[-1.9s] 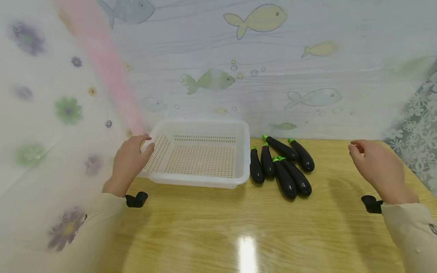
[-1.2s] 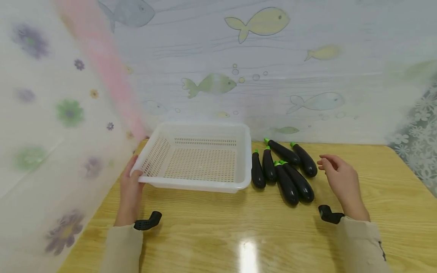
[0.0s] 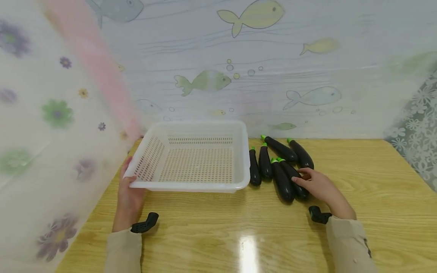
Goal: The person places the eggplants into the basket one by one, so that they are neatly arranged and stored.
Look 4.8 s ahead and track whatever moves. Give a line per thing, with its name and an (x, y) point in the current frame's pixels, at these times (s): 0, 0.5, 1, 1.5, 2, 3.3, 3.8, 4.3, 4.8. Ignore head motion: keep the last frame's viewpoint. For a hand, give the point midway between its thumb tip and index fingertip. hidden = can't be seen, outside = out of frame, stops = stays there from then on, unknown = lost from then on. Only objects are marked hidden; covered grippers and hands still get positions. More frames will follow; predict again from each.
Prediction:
dark purple eggplant: (294, 178) (297, 175) (300, 166) (292, 159) (292, 154) (258, 149) (250, 151) (240, 151) (233, 156)
right hand: (293, 174) (296, 171) (298, 160) (294, 148) (295, 143) (262, 139) (253, 140) (241, 140) (228, 148)

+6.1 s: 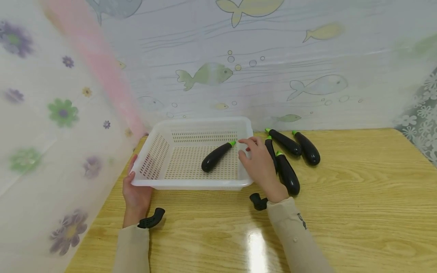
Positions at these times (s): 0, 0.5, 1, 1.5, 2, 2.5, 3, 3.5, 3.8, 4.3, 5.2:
dark purple eggplant: (287, 174) (287, 174) (287, 174) (287, 174) (287, 174) (287, 174) (287, 172) (287, 171) (287, 171) (286, 169) (288, 158)
right hand: (237, 146) (240, 145) (246, 143) (256, 142) (273, 143) (278, 149) (278, 157) (278, 158) (278, 158) (279, 158) (286, 146)

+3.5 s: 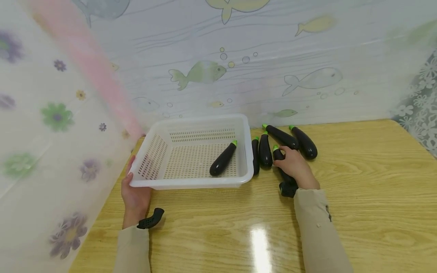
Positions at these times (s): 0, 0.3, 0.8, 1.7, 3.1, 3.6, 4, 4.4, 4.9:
dark purple eggplant: (282, 166) (282, 166) (281, 164) (283, 153) (268, 143) (259, 143) (255, 142) (253, 141) (245, 139)
right hand: (275, 154) (276, 153) (276, 154) (282, 141) (269, 131) (263, 128) (260, 126) (259, 124) (251, 125)

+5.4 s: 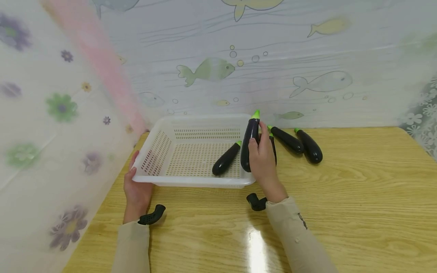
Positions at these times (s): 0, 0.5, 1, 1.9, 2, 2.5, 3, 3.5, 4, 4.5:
dark purple eggplant: (250, 143) (243, 146) (241, 147) (238, 162) stops
right hand: (254, 128) (244, 133) (241, 135) (240, 139) (240, 139) (239, 140) (244, 140) (253, 138) (257, 141) (255, 148)

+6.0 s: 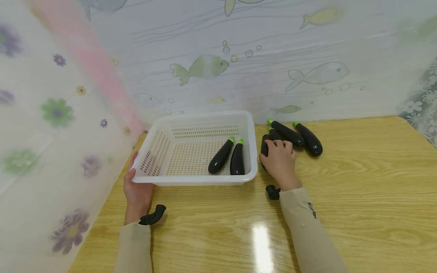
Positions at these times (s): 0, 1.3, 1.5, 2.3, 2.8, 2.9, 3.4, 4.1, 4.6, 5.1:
dark purple eggplant: (265, 150) (265, 142) (266, 138) (270, 133) (271, 132) (271, 132) (271, 131) (267, 132) (260, 130) (245, 133)
right hand: (261, 148) (265, 142) (266, 141) (270, 136) (272, 135) (273, 134) (272, 133) (268, 125) (262, 121) (245, 126)

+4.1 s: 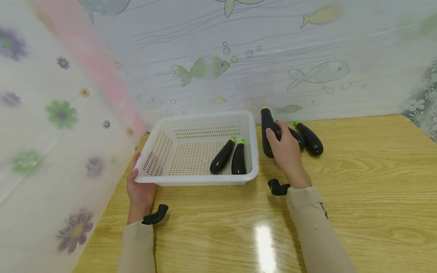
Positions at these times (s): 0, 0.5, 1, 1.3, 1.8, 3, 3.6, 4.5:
dark purple eggplant: (268, 132) (261, 130) (246, 132) (239, 136) (230, 143) (214, 149) stops
right hand: (269, 125) (263, 121) (246, 126) (239, 129) (230, 135) (229, 142) (233, 137) (246, 132)

